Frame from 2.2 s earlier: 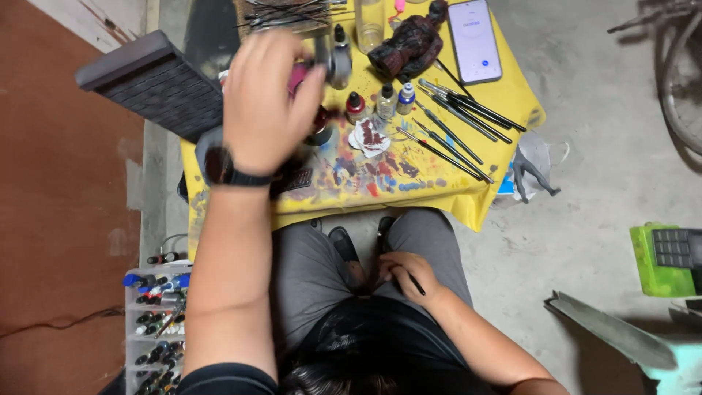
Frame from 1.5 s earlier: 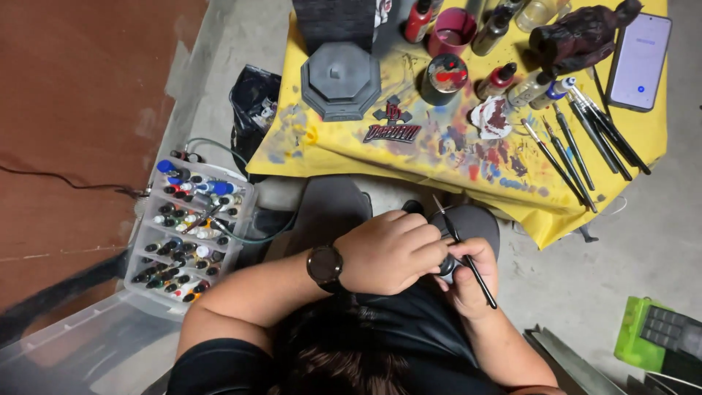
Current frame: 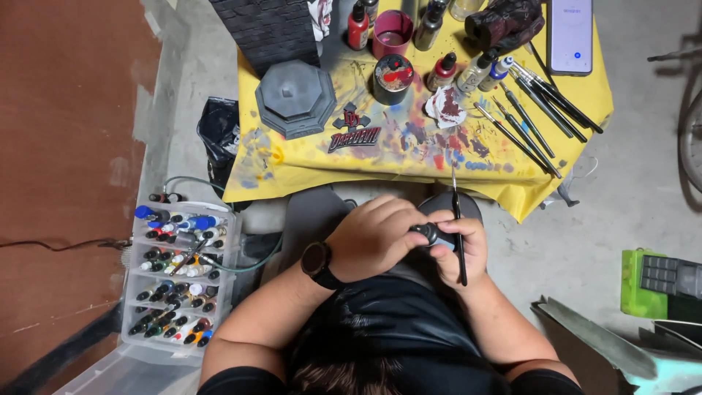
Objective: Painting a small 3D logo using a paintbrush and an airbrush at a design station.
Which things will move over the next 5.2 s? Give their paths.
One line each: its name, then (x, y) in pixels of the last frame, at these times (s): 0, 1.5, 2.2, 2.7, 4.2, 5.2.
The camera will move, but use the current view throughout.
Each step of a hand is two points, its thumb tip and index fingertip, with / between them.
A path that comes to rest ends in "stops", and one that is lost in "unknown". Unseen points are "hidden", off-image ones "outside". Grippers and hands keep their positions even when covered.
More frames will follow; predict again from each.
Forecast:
black-handled paintbrush: (458, 233) (425, 235) (413, 238) (418, 252) (399, 131) (399, 197)
grey paint bottle with black cap: (438, 236) hidden hidden (431, 47) stops
dark paint bottle with white label: hidden hidden hidden (160, 219) (340, 121) (302, 91)
right hand: (433, 248)/(444, 227) (408, 235)/(407, 229) (398, 229)/(391, 227) (402, 241)/(396, 239) (375, 102)/(384, 95) (379, 184)/(387, 171)

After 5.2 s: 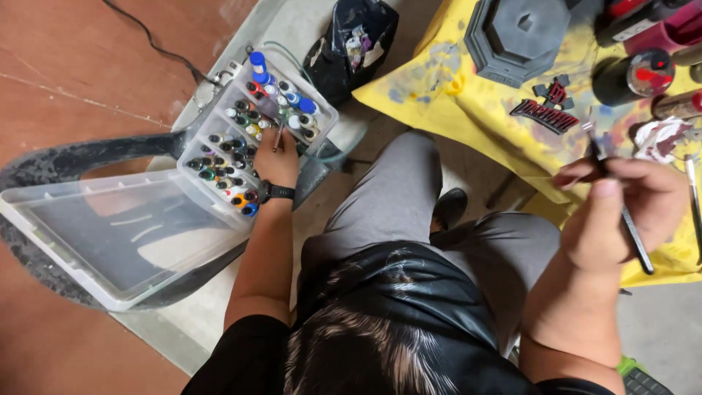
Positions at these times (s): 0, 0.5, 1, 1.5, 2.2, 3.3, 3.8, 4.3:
black-handled paintbrush: (620, 203) (536, 198) (511, 199) (476, 209) (442, 206) (484, 166) (463, 215) (448, 215)
silver airbrush: (281, 129) (283, 131) (304, 167) (356, 184) (364, 188) (359, 189) (363, 193) (368, 196)
left hand: (284, 132)/(281, 147) (290, 133)/(281, 132) (315, 152)/(313, 146) (367, 170)/(367, 164) (373, 176)/(378, 168) (369, 174)/(371, 169) (373, 179)/(376, 172) (376, 180)/(384, 175)
right hand: (610, 178)/(622, 170) (523, 186)/(535, 178) (489, 190)/(497, 184) (451, 199)/(447, 189) (417, 193)/(417, 185) (496, 162)/(480, 163) (436, 203)/(436, 193) (422, 202)/(422, 192)

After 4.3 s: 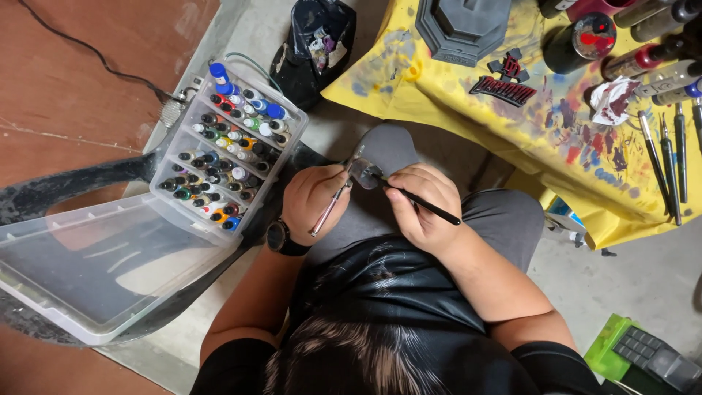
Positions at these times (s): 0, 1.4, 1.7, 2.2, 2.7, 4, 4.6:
black-handled paintbrush: (417, 200) (607, 141) (580, 125) (605, 126) (605, 115) (598, 114) (599, 114)
silver airbrush: (339, 193) (428, 155) (442, 141) (444, 129) (437, 131) stops
left hand: (345, 176)/(351, 170) (448, 154)/(452, 141) (463, 137)/(468, 118) (470, 127)/(479, 96) (462, 129)/(464, 120) stops
right hand: (389, 191)/(389, 181) (581, 125)/(590, 119) (564, 101)/(567, 93) (582, 108)/(579, 105) (574, 100)/(569, 102) (563, 98)/(559, 100) (562, 99)/(558, 101)

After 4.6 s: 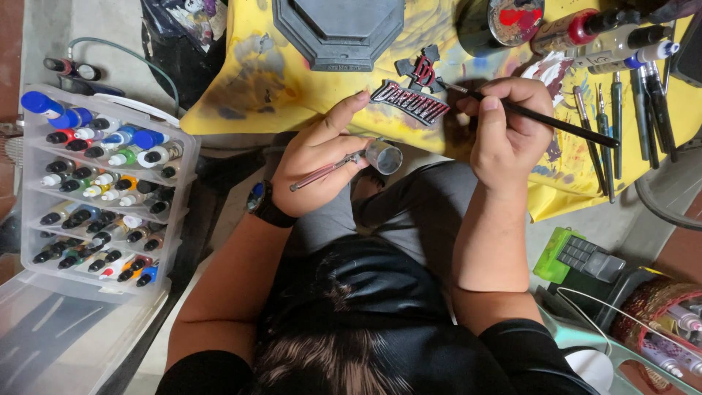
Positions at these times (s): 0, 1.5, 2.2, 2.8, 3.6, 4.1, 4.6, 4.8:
right hand: (488, 95)/(484, 97) (503, 94)/(497, 96) (499, 96)/(494, 99) (500, 95)/(495, 98) (502, 96)/(495, 99) (491, 99)/(485, 98) (489, 99)/(483, 101) (501, 100)/(496, 100)

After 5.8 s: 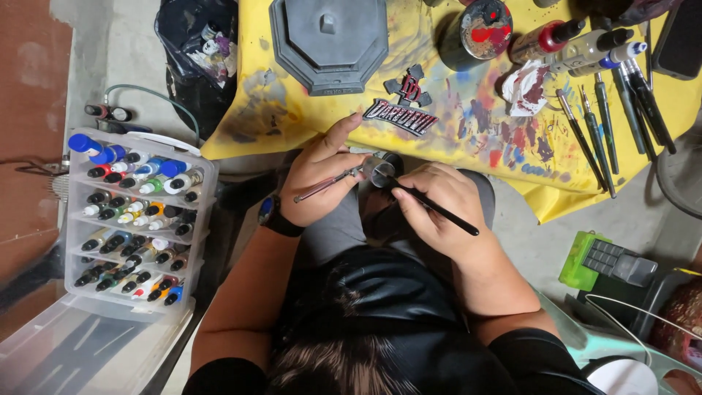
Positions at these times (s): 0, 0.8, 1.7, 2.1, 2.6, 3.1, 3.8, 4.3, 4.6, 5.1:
black-handled paintbrush: (430, 204) (528, 125) (481, 98) (478, 99) (478, 98) (479, 97) (485, 99) stops
left hand: (373, 167)/(372, 159) (365, 166)/(365, 159) (359, 162)/(361, 156) stops
right hand: (395, 188)/(399, 182) (493, 113)/(492, 110) (449, 91)/(447, 89) (444, 91)/(443, 88) (443, 90)/(442, 88) (445, 89)/(441, 89) (450, 88)/(448, 89) stops

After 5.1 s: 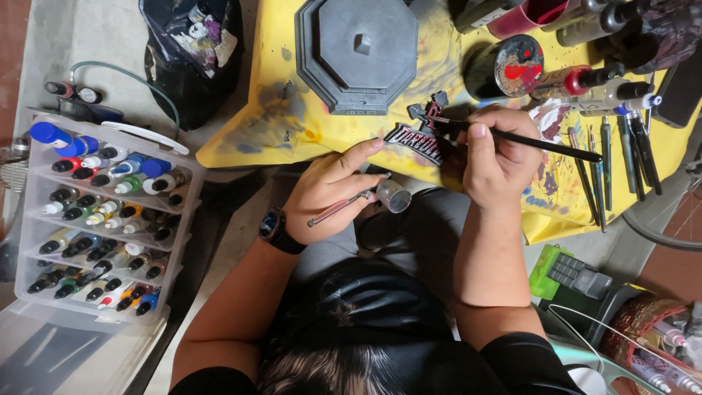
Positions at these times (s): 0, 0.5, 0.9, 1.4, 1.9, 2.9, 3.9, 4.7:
black-handled paintbrush: (512, 136) (513, 136) (510, 139) (540, 148) (547, 163) (493, 182) (477, 227) (471, 312)
silver airbrush: (354, 199) (355, 199) (356, 198) (354, 199) (358, 194) (337, 210) (321, 215) (345, 260)
Daredevil 3D logo: (419, 133) (419, 133) (419, 133) (419, 133) (419, 133) (419, 133) (425, 169) (396, 277)
left hand: (376, 188)/(379, 182) (378, 189)/(380, 181) (378, 188)/(380, 180) (382, 189)/(384, 181) (372, 188)/(374, 186) (358, 198)/(376, 184) (350, 194)/(350, 166) (393, 270)/(385, 254)
right hand: (477, 123)/(473, 124) (477, 124)/(472, 127) (474, 125)/(470, 125) (520, 132)/(517, 126) (522, 151)/(525, 147) (445, 176)/(478, 164) (439, 209)/(465, 210) (422, 312)/(442, 313)

